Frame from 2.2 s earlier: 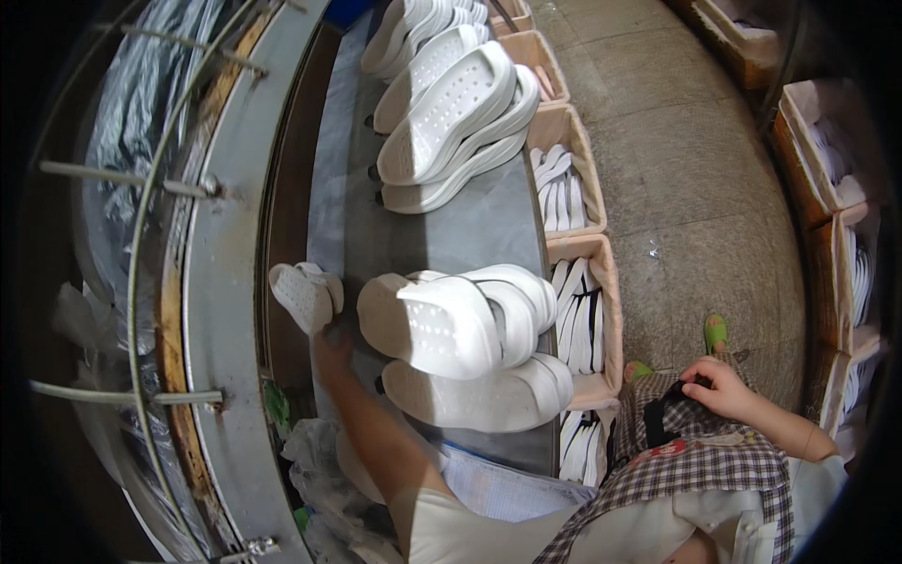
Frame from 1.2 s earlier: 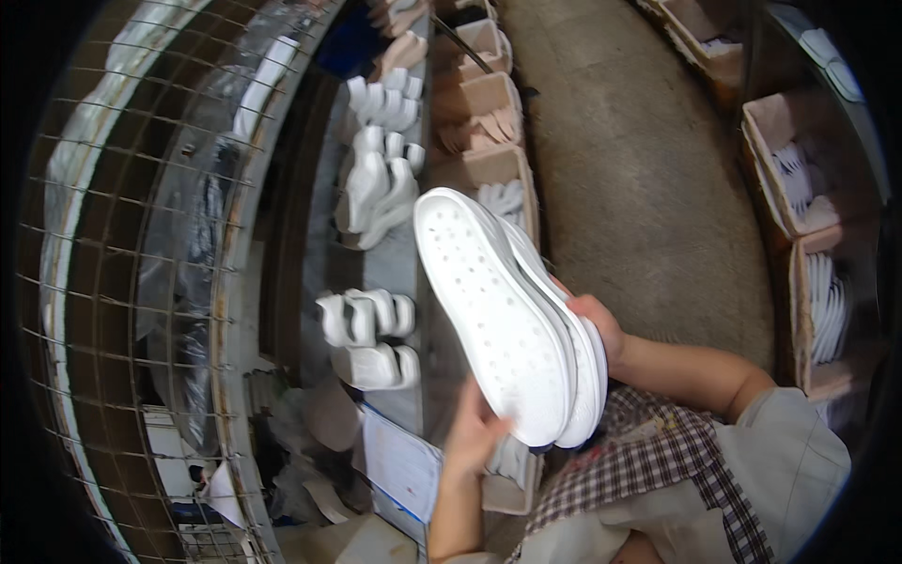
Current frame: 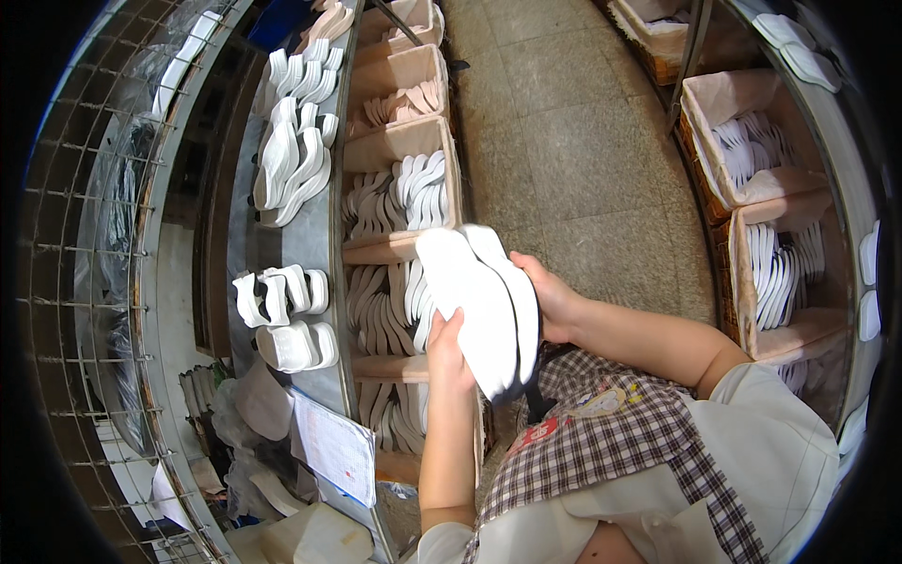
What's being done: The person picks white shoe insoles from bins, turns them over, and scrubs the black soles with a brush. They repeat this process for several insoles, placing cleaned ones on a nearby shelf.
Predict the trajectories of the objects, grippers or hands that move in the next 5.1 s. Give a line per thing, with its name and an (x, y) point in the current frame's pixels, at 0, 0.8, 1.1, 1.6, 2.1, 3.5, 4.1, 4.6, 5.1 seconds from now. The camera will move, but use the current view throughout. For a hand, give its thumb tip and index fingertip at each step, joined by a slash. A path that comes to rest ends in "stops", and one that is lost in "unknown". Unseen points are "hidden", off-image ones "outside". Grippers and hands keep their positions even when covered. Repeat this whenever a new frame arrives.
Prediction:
pair of white soles with black tread: (482, 310) (420, 278) (416, 283) (431, 290) (388, 308) (407, 289) (437, 298) (300, 381) (278, 351)
left hand: (460, 308)/(457, 289) (427, 301)/(419, 272) (421, 303)/(418, 273) (412, 290)/(431, 270) (406, 320)/(423, 289) (455, 305)/(395, 290) (462, 316)/(389, 311) (316, 388)/(278, 418) (252, 365)/(270, 355)
right hand: (507, 256)/(473, 276) (489, 309)/(462, 273) (486, 327)/(463, 276) (499, 278)/(466, 281) (550, 260)/(497, 242) (484, 364)/(461, 261) (479, 319)/(468, 252) (479, 327)/(458, 251) (512, 342)/(492, 303)

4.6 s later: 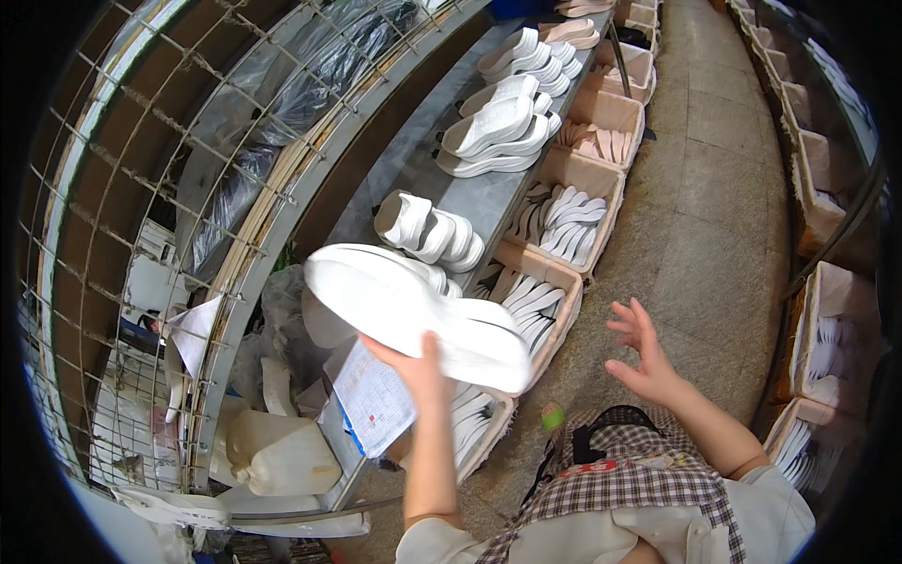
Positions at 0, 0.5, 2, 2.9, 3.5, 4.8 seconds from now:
pair of white soles with black tread: (416, 317) (389, 276) hidden hidden hidden hidden
left hand: (431, 333)/(366, 334) (357, 272)/(376, 274) (640, 561)/(653, 561) outside unknown
right hand: (609, 368)/(633, 299) (613, 395)/(618, 355) outside outside outside outside

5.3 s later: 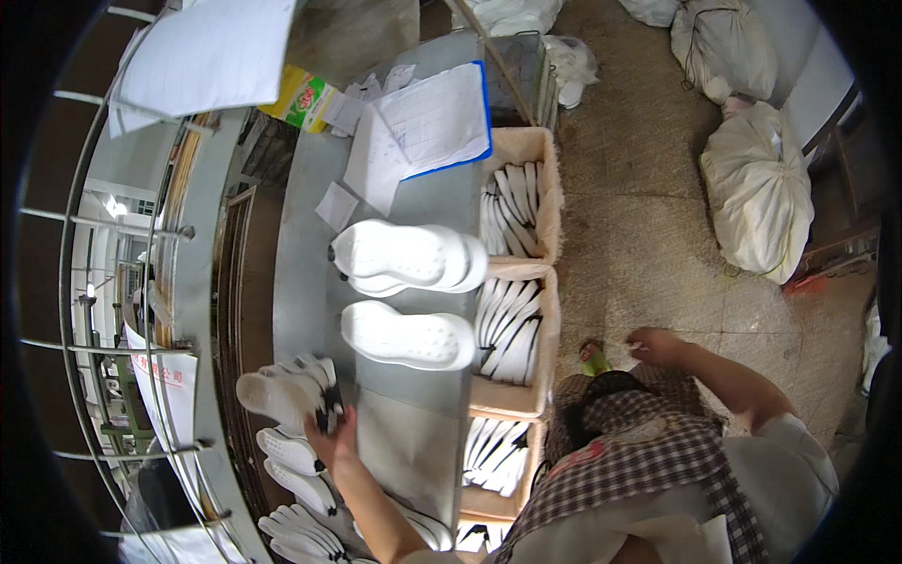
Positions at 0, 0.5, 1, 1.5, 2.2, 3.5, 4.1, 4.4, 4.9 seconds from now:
stack of four white-and-black soles: (289, 393) (516, 473) (648, 353) (710, 303) (697, 312) (722, 334) (721, 339) (708, 333) (716, 339)
left hand: (304, 414)/(313, 403) (560, 530)/(526, 513) (595, 380)/(591, 336) (636, 276)/(662, 258) (623, 294)/(651, 272) (638, 355)/(646, 280) (637, 342)/(660, 278) (628, 340)/(639, 275) (653, 358)/(660, 284)
right hand: (633, 355)/(629, 343) (542, 439)/(516, 468) (676, 319)/(634, 315) (734, 224)/(700, 266) (724, 227)/(675, 267) (794, 317)/(761, 219) (792, 326)/(761, 237) (781, 319)/(751, 241) (762, 374)/(752, 237)

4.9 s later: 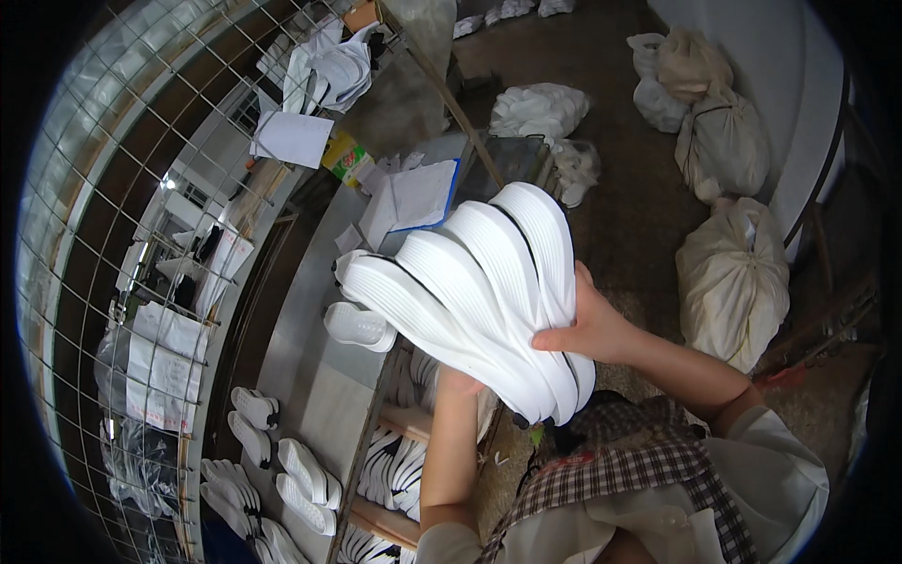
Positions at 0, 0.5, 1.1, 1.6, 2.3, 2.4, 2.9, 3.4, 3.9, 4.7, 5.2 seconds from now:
stack of four white-and-black soles: (479, 303) (478, 296) (480, 306) (491, 324) (482, 324) (483, 324) (474, 323) (473, 328) (486, 338) stops
left hand: (455, 321)/(481, 289) (447, 317)/(470, 291) (439, 310)/(463, 285) (454, 322)/(481, 296) (441, 345)/(465, 321) (443, 344)/(467, 319) (449, 337)/(473, 315) (450, 333)/(475, 312) (451, 326)/(475, 307) (456, 328)/(481, 311) (461, 328)/(486, 313)
right hand: (532, 345)/(544, 259) (539, 348)/(544, 250) (549, 330)/(536, 242) (552, 304)/(534, 246) (564, 292)/(556, 293) (566, 295)/(557, 290) (563, 306)/(554, 291) (565, 323)/(536, 281) (568, 345)/(541, 304) (567, 353)/(541, 307) (568, 359)/(544, 318)

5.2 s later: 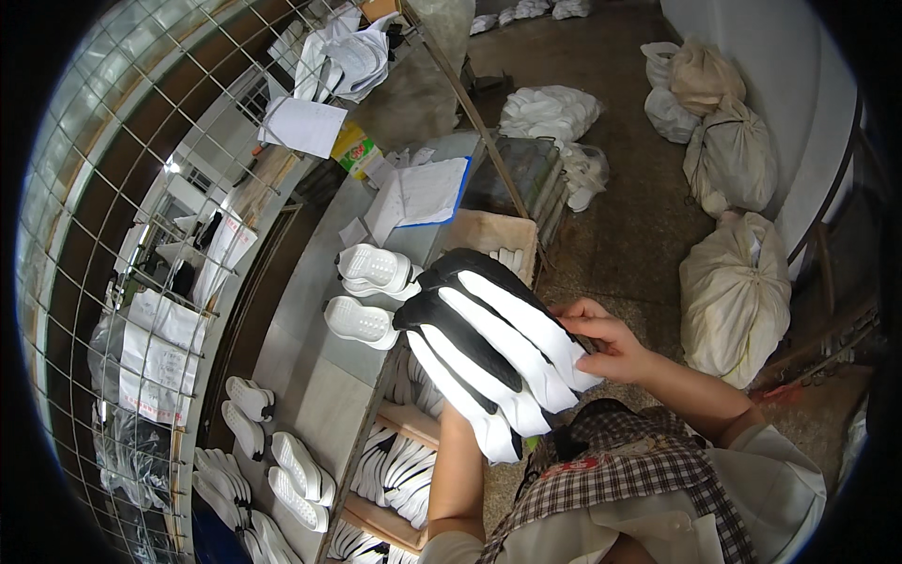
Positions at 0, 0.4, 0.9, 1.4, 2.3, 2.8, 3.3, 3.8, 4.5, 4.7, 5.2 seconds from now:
stack of four white-and-black soles: (493, 350) (487, 353) (495, 359) (493, 352) (475, 348) (504, 342) (472, 360) (468, 368) (503, 345) (453, 339) (346, 291)
left hand: (468, 331)/(493, 316) (487, 343)/(509, 333) (482, 359)/(504, 344) (459, 360)/(503, 323) (450, 329)/(502, 293) (472, 340)/(499, 320) (460, 326)/(511, 300) (465, 326)/(504, 304) (487, 347)/(470, 320) (434, 346)/(418, 322) (331, 334)/(330, 327)
right hand: (577, 369)/(556, 326) (550, 374)/(525, 343) (556, 383)/(529, 340) (679, 295)/(625, 270) (644, 329)/(594, 318) (629, 356)/(589, 313) (638, 348)/(587, 342) (641, 345)/(594, 338) (542, 354)/(531, 318) (487, 340)/(480, 293) (365, 224)/(366, 239)

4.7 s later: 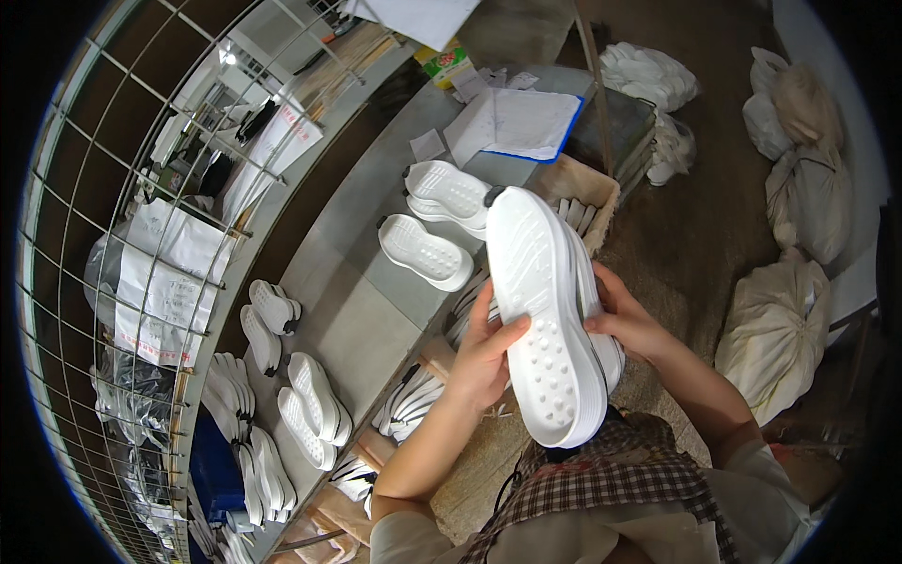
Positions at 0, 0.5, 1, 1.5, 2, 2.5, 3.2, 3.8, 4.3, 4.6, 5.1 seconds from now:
stack of four white-and-black soles: (551, 317) (418, 217) (429, 212) stops
pair of white soles with black tread: (275, 305) (275, 305) (275, 310) (275, 315) (274, 319) (458, 505) (420, 543) (359, 554) outside outside outside
left hand: (527, 320)/(505, 279) (385, 260)/(385, 250) (395, 232)/(399, 247) (281, 322)/(288, 323) (275, 323)/(279, 315) (442, 522)/(446, 482) (422, 500)/(439, 499) (373, 503)/(384, 478) (368, 527)/(398, 526) (368, 541)/(401, 544) (376, 516)/(376, 495)
right hand: (584, 325)/(581, 262) (457, 142)/(452, 158) (443, 156)/(441, 176) (510, 181)/(504, 178) (500, 367)/(498, 359) (503, 491)/(493, 454) (467, 509)/(441, 496) (399, 536)/(389, 510) outside/(385, 537) outside/(390, 548) outside/(398, 545)

